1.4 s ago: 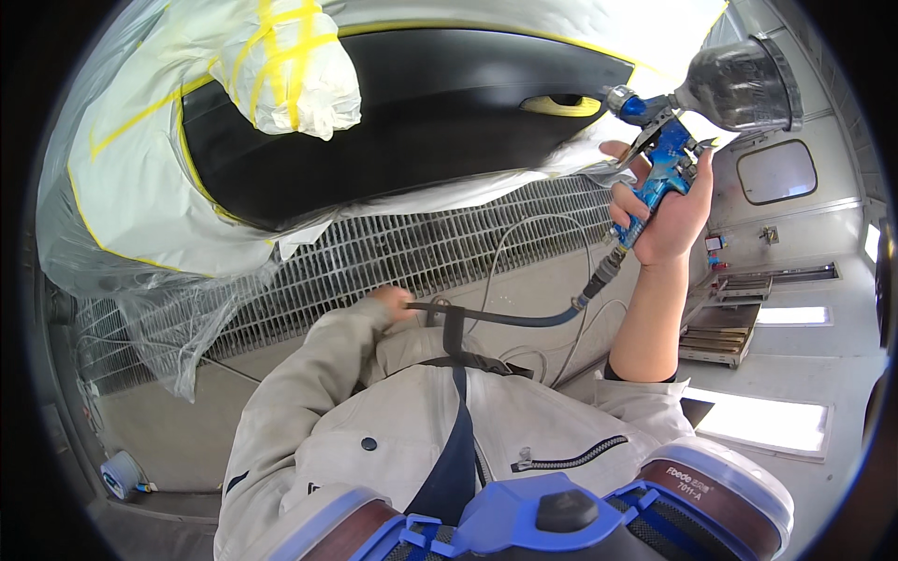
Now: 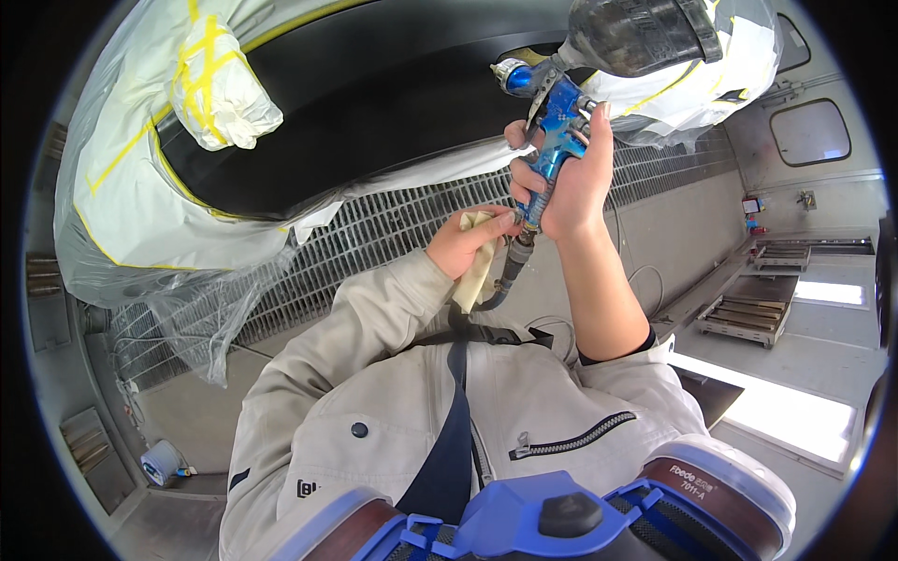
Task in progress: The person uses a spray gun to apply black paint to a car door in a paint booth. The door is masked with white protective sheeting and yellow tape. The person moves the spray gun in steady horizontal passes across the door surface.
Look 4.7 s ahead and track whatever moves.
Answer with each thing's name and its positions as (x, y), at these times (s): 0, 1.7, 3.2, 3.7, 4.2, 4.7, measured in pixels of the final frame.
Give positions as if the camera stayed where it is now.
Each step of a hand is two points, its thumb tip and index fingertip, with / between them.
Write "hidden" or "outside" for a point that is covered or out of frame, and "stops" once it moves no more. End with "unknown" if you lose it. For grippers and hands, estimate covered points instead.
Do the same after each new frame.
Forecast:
blue spray gun with grey cup: (564, 95) (532, 96) (580, 125) (581, 137) (524, 151) (444, 146)
blue-grey air hose: (494, 300) (503, 302) (484, 297) (465, 296) (431, 318) (430, 314)
pale yellow tack cloth: (474, 264) hidden (386, 316) (390, 336) (346, 353) (351, 327)
left hand: (506, 216)/(516, 220) (434, 305)/(428, 306) (411, 311)/(395, 318) (409, 329)/(394, 337) (366, 347)/(352, 353) (366, 325)/(352, 323)
right hand: (608, 106)/(529, 127) (575, 105)/(510, 141) (605, 140)/(560, 160) (596, 158)/(559, 168) (543, 169)/(494, 190) (493, 143)/(438, 180)

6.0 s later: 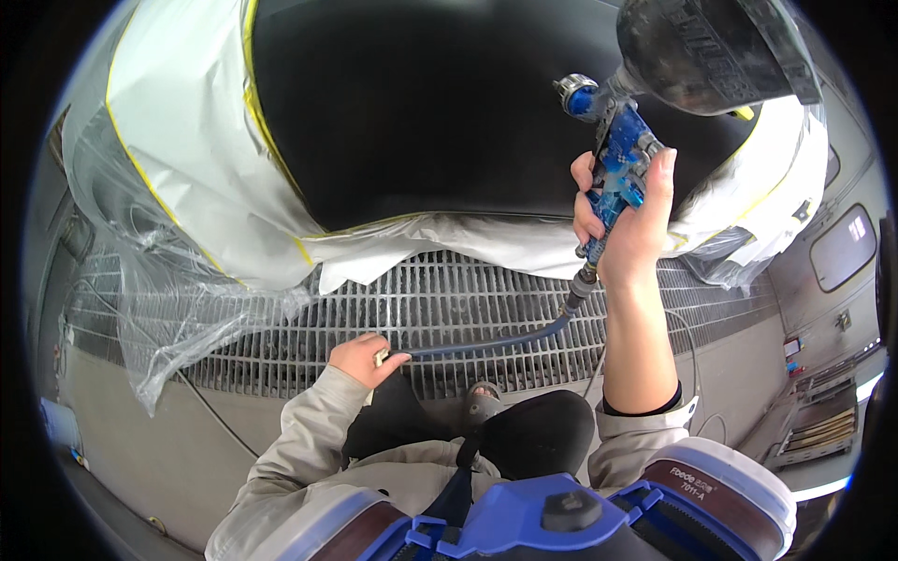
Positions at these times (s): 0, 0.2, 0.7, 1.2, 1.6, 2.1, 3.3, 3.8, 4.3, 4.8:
blue spray gun with grey cup: (623, 118) (547, 117) (588, 162) (492, 157) (486, 180) (497, 210) (610, 194) (623, 230) (599, 245) (522, 258)
blue-grey air hose: (488, 345) (491, 371) (480, 388) (472, 380) (472, 392) (451, 405) (459, 391) (452, 377) (440, 383) (426, 406)
pale yellow tack cloth: (380, 359) (381, 373) (359, 382) (359, 391) (357, 396) (342, 402) (335, 377) (325, 365) (324, 374) (315, 399)
left hand: (407, 362)/(383, 355) (408, 376)/(386, 366) (378, 386)/(367, 374) (377, 393)/(366, 383) (375, 396)/(365, 386) (359, 402)/(350, 392) (353, 377)/(345, 366) (339, 360)/(332, 350) (336, 370)/(329, 359) (327, 394)/(320, 384)
right hand: (668, 142)/(584, 153) (625, 126)/(539, 179) (648, 182)/(574, 212) (536, 162)/(487, 200) (536, 184)/(490, 234) (526, 216)/(494, 247) (660, 226)/(585, 248) (649, 258)/(598, 263) (613, 262)/(573, 275) (545, 269)/(508, 292)

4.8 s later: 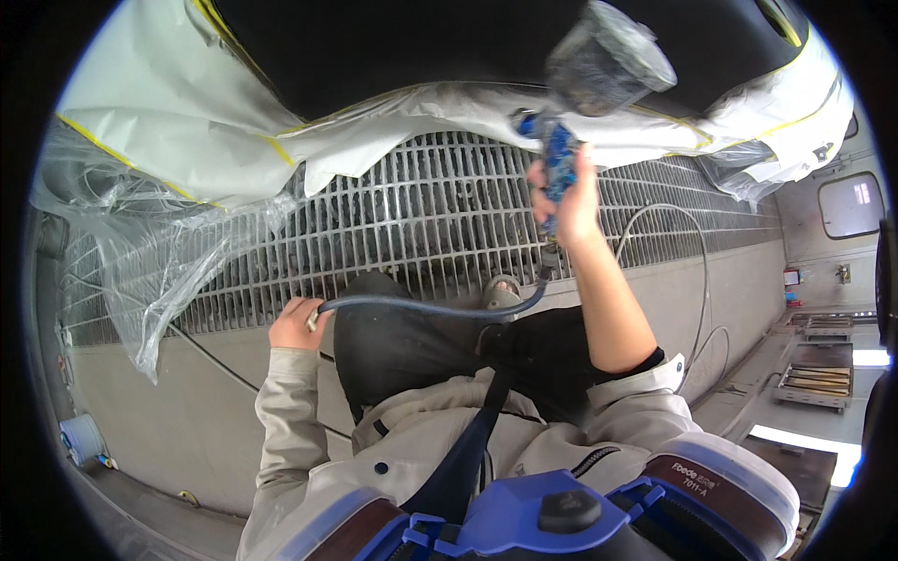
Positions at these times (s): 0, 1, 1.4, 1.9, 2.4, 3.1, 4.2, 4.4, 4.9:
blue spray gun with grey cup: (558, 129) (362, 120) (424, 139) (647, 172) (699, 180) (662, 193) (762, 166) (741, 145) (794, 132)
blue-grey air hose: (441, 310) (365, 330) (389, 332) (461, 298) (503, 270) (487, 288) (537, 273) (521, 300) (545, 282)
pale yellow tack cloth: (313, 321) (261, 373) (274, 356) (333, 289) (373, 256) (384, 247) (403, 252) (401, 259) (410, 265)
left hand: (326, 312)/(317, 302) (271, 361)/(261, 359) (286, 345)/(276, 340) (350, 283)/(340, 273) (388, 252)/(378, 242) (401, 247)/(394, 236) (424, 253)/(420, 238) (419, 260)/(421, 246) (431, 268)/(429, 253)
right hand: (589, 144)/(540, 171) (393, 116)/(363, 164) (468, 145)/(423, 185) (675, 200)/(619, 201) (715, 201)/(671, 195) (675, 213)/(635, 215) (776, 188)/(740, 176) (769, 172)/(725, 167) (816, 163)/(773, 144)

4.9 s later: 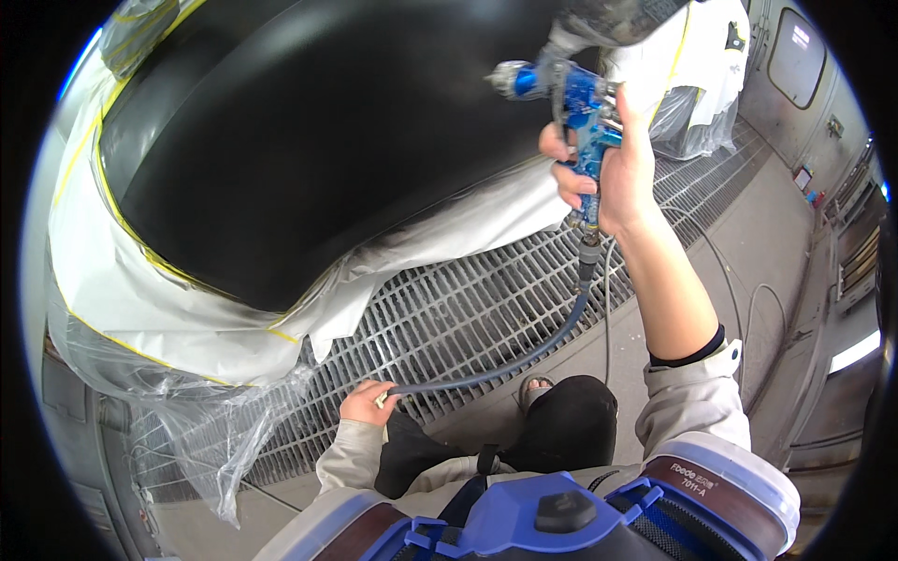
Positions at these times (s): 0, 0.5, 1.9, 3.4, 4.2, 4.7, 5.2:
blue spray gun with grey cup: (578, 84) (677, 73) (658, 130) (660, 165) (640, 198) (590, 281) (611, 246)
blue-grey air hose: (505, 370) (538, 310) (560, 331) (547, 324) (518, 334) (484, 421) (503, 393)
pale yellow tack cloth: (382, 400) (406, 394) (446, 333) (437, 343) (407, 354) (395, 400) (474, 376)
left hand: (399, 397)/(394, 386) (429, 390)/(419, 377) (464, 335)/(462, 322) (455, 344)/(451, 331) (425, 355)/(419, 344) (398, 409)/(399, 398) (499, 350)/(505, 339)
right hand: (630, 84)/(568, 123) (701, 80)/(652, 93) (687, 134)/(650, 139) (676, 173)/(646, 183) (655, 212)/(617, 222) (619, 288)/(564, 282) (640, 277)/(570, 272)

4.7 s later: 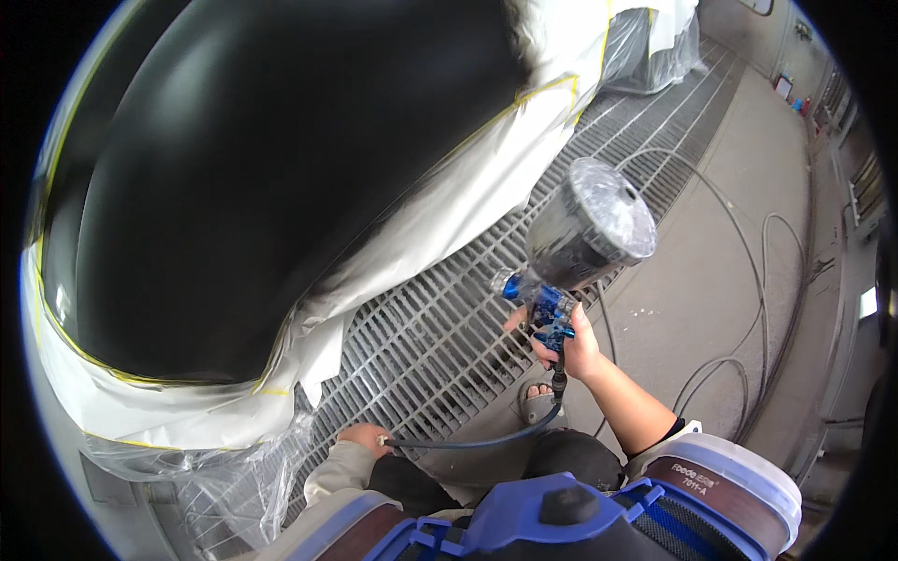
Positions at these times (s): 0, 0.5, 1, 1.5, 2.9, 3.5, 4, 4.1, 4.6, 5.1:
blue spray gun with grey cup: (547, 295) (536, 281) (461, 349) (481, 294) (385, 350) (384, 369) (399, 360) (402, 355) (401, 353) (432, 351)
blue-grey air hose: (480, 443) (440, 472) (430, 461) (418, 461) (349, 490) (343, 495) (340, 480) (343, 477) (347, 477) (351, 469)
pale yellow tack cloth: (383, 440) (426, 436) (431, 432) (411, 461) (481, 455) (482, 446) (482, 439) stops
left hand: (388, 449)/(388, 437) (444, 406)/(451, 390) (446, 401)/(459, 394) (421, 429)/(430, 436) (495, 427)/(488, 425) (499, 423)/(497, 424) (486, 418)/(490, 419) (491, 423)/(490, 422) (489, 427)/(487, 423) (479, 413)/(476, 415)
right hand: (584, 302)/(518, 299) (588, 323)/(490, 322) (510, 406)/(427, 381) (521, 342)/(452, 327) (429, 379)/(381, 368) (429, 405)/(383, 389) (444, 407)/(391, 369) (447, 397)/(394, 363) (428, 415)/(404, 304) (454, 427)/(437, 294)

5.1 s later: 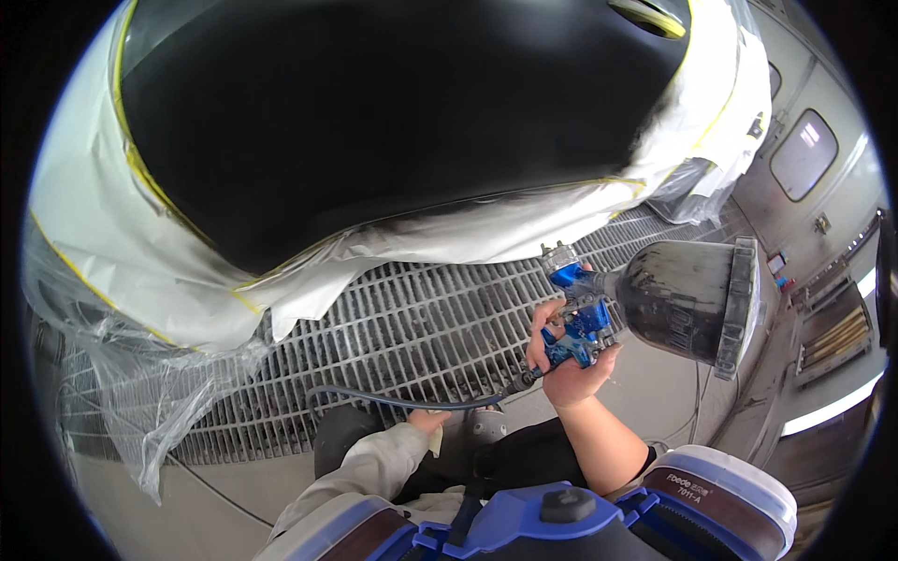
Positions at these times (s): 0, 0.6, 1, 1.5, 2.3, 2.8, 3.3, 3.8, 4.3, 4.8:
blue spray gun with grey cup: (592, 303) (615, 302) (637, 292) (628, 286) (617, 283) (598, 284) (554, 300) (534, 309) (546, 299) (551, 291)
blue-grey air hose: (418, 404) (434, 399) (453, 384) (452, 393) (444, 396) (438, 408) (434, 443) stops
pale yellow tack cloth: (436, 438) (431, 431) (428, 427) stops
right hand: (625, 350)/(586, 271) (642, 343)/(575, 311) (659, 329)/(603, 291) (652, 316)/(595, 294) (643, 314)/(584, 296) (633, 313)/(559, 309) (604, 308)/(517, 333) (582, 315)/(507, 324) (592, 308)/(518, 320) (594, 298)/(526, 312)

